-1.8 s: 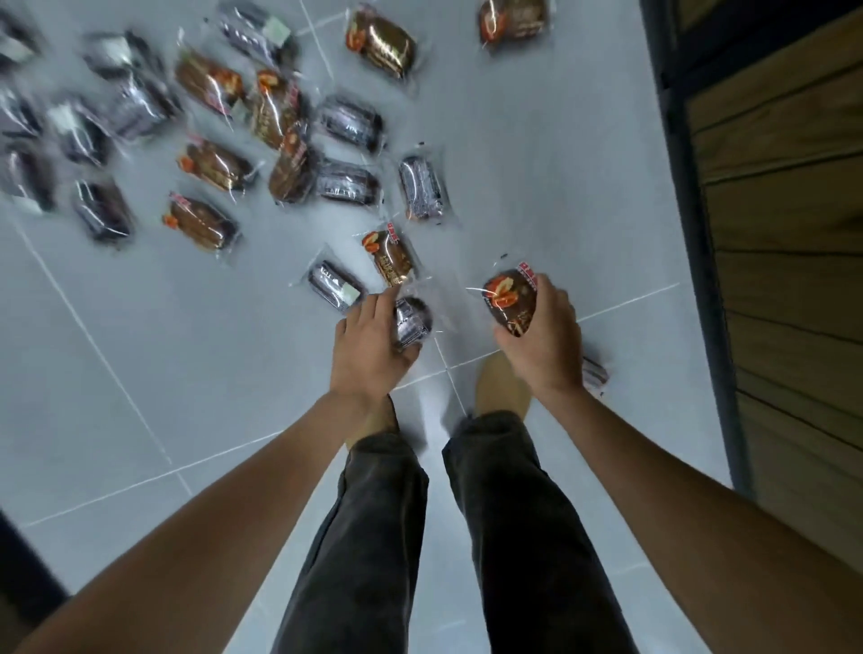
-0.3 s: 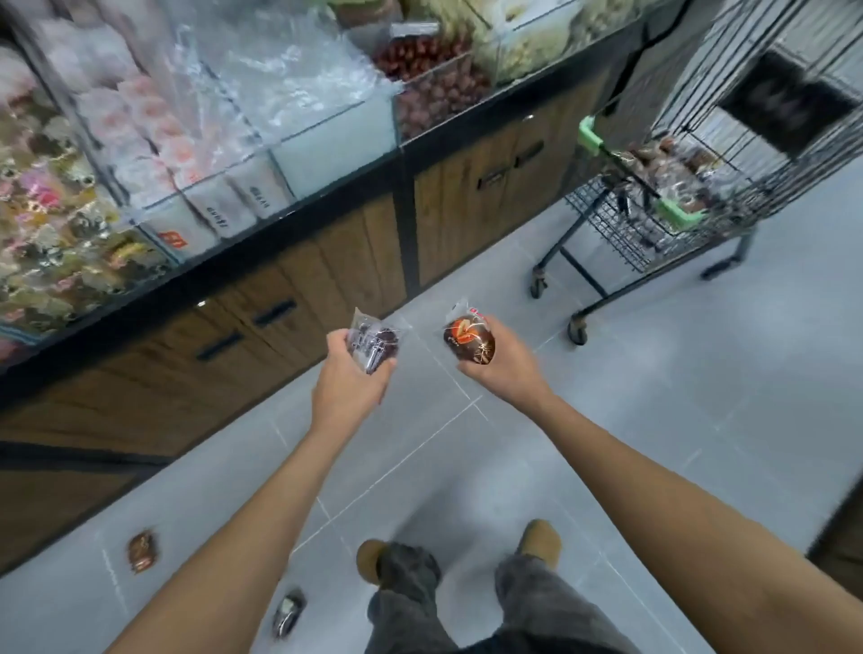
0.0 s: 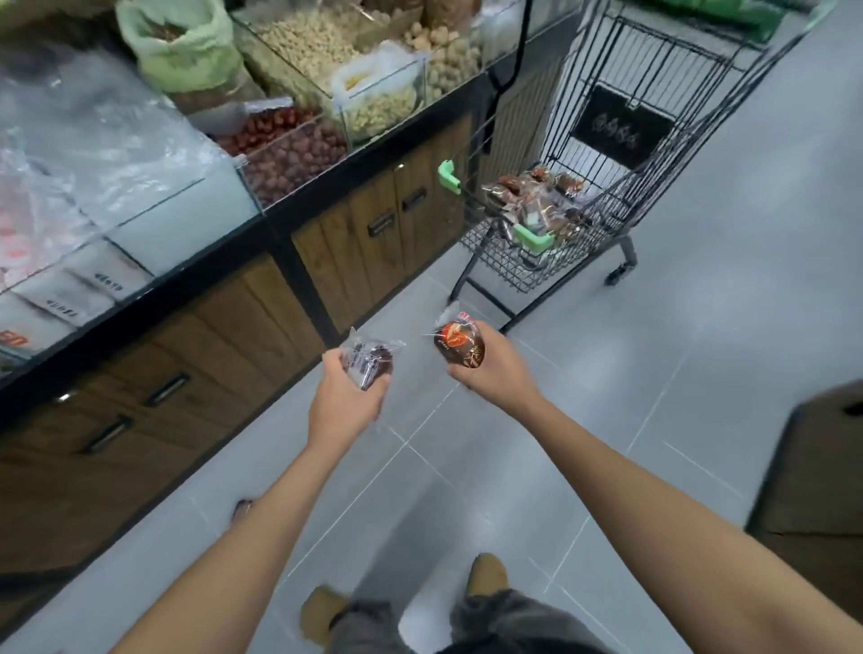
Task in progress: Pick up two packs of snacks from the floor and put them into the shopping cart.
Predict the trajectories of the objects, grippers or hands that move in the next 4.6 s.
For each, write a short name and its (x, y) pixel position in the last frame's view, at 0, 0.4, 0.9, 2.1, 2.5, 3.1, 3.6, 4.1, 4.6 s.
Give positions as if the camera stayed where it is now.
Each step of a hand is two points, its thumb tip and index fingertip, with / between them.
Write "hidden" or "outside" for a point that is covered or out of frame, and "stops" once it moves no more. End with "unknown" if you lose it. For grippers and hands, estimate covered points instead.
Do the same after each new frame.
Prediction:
dark snack pack in clear printed wrapper: (367, 361) (488, 299) (551, 165) (554, 163) (546, 186) hidden hidden hidden hidden
brown snack pack with orange label: (460, 342) (574, 275) (610, 156) (578, 147) (567, 178) (558, 166) hidden hidden hidden
left hand: (388, 374)/(353, 357) (505, 308)/(471, 292) (567, 172)/(536, 161) (566, 158)/(542, 173) (559, 180)/(536, 195) (551, 160)/(535, 162) (490, 210)/(466, 225) (419, 364)/(401, 388) (335, 447)/(314, 468)
right hand: (448, 368)/(456, 333) (557, 296)/(570, 273) (592, 176)/(607, 163) (578, 156)/(579, 152) (565, 182)/(572, 180) (561, 160)/(553, 159) (494, 185)/(479, 188) (418, 325)/(403, 331) (317, 419)/(304, 426)

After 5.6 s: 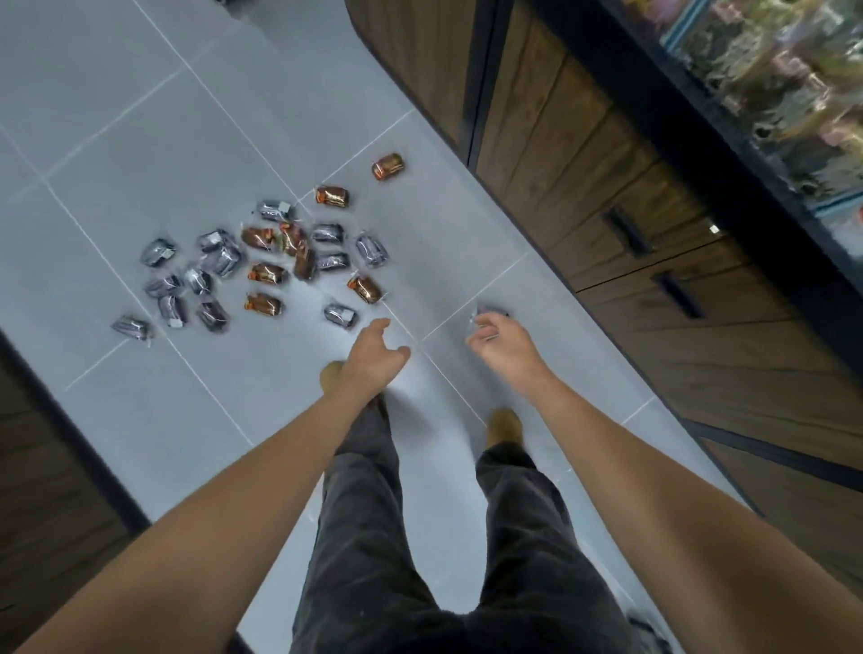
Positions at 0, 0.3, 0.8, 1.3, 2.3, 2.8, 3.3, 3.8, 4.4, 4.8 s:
dark snack pack with white sticker: (340, 316) (340, 316) (340, 316) (336, 311) (243, 210) (322, 232) (418, 639) outside outside outside
brown snack pack with orange label: (364, 287) (364, 287) (364, 287) (363, 286) (351, 246) (413, 334) outside outside outside outside
left hand: (407, 346)/(386, 318) (327, 303)/(312, 286) (339, 295)/(311, 303) (349, 308)/(319, 311) (255, 230)/(242, 184) (303, 266)/(331, 207) outside/(448, 648) outside outside outside
right hand: (472, 337)/(468, 321) (361, 281)/(366, 268) (349, 287)/(359, 271) (355, 295)/(369, 272) (325, 253)/(371, 236) (370, 338)/(436, 322) outside outside outside outside

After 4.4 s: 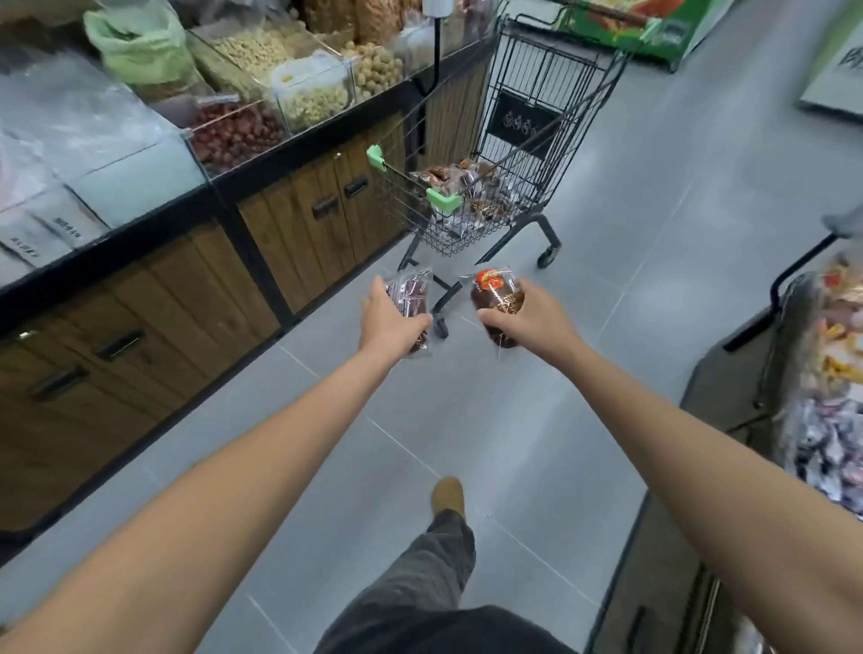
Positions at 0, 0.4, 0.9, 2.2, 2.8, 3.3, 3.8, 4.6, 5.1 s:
dark snack pack with white sticker: (409, 299) (506, 215) (583, 159) (480, 102) (460, 126) (456, 142) (454, 152) hidden hidden
brown snack pack with orange label: (498, 297) (585, 220) (639, 157) (520, 87) (486, 119) (470, 140) (463, 152) hidden hidden
left hand: (431, 314)/(387, 280) (524, 225)/(487, 194) (599, 167)/(568, 146) (495, 98)/(469, 103) (474, 121)/(448, 130) (468, 138)/(443, 145) (467, 150)/(440, 155) (431, 87)/(408, 95) (439, 61)/(408, 68)
right hand: (478, 312)/(496, 294) (569, 230)/(580, 214) (627, 169)/(637, 162) (515, 95)/(518, 91) (484, 119)/(489, 123) (469, 140)/(474, 142) (473, 153)/(472, 151) (442, 76)/(430, 81) (446, 35)/(427, 43)

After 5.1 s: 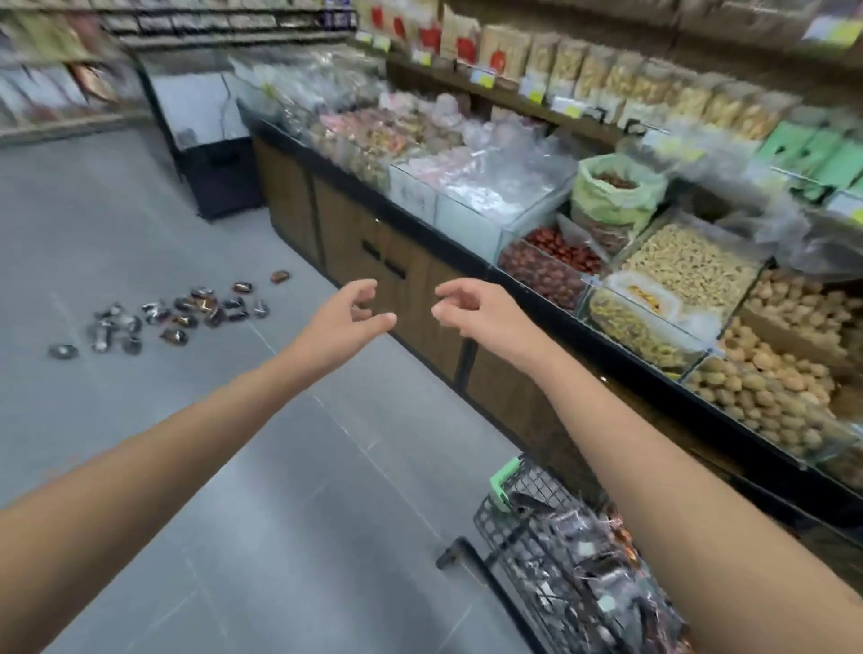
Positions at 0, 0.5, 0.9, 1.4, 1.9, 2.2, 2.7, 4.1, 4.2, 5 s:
dark snack pack in clear printed wrapper: (62, 352) (62, 352) (62, 352) (62, 352) (62, 352) (62, 352) (62, 352) (62, 352) (60, 349) (46, 306)
dark snack pack in clear printed wrapper: (101, 340) (101, 340) (101, 340) (101, 340) (101, 340) (101, 340) (101, 340) (101, 340) (101, 340) (86, 296)
left hand: (394, 310)/(378, 280) (133, 273)/(125, 254) (34, 217)/(21, 207) outside outside outside outside (72, 335)/(52, 346) (74, 339)/(48, 354) (50, 299)/(36, 306)
right hand: (432, 309)/(432, 297) (186, 247)/(194, 241) (90, 196)/(96, 197) outside outside outside outside (82, 330)/(105, 328) (85, 335)/(107, 331) (70, 294)/(93, 291)

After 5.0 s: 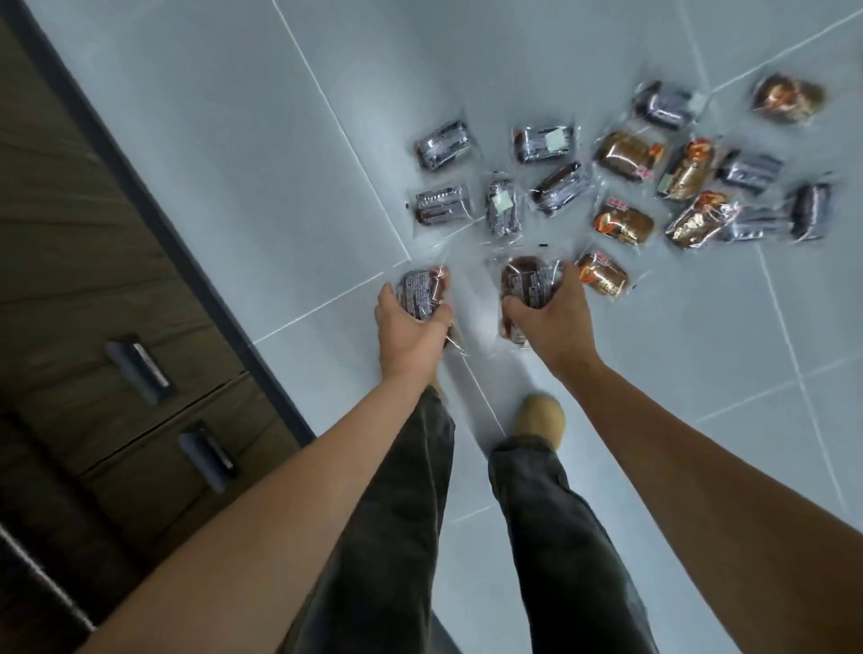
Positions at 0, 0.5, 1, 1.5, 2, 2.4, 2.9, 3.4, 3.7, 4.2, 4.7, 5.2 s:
dark snack pack in clear printed wrapper: (422, 293) outside hidden hidden hidden hidden hidden outside outside outside outside outside
dark snack pack in clear printed wrapper: (529, 287) outside hidden hidden hidden hidden hidden outside outside outside outside outside
left hand: (448, 303)/(394, 284) outside unknown
right hand: (504, 297)/(547, 265) outside unknown

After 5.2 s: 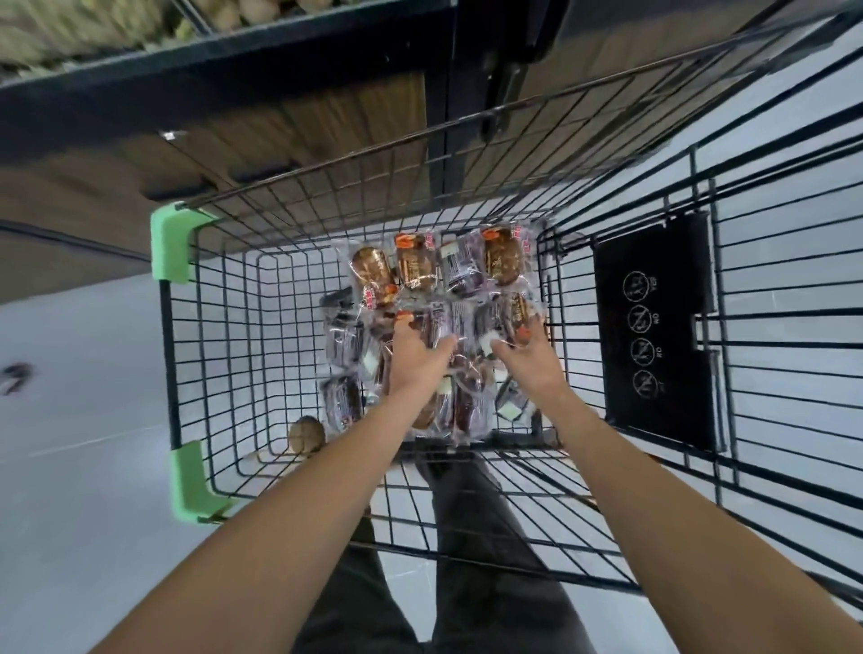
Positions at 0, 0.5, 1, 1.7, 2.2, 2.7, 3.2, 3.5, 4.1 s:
left hand: (458, 335)/(411, 311) (360, 343)/(317, 311) outside outside outside outside outside outside outside
right hand: (486, 342)/(514, 316) (414, 359)/(431, 312) outside outside outside outside outside outside outside

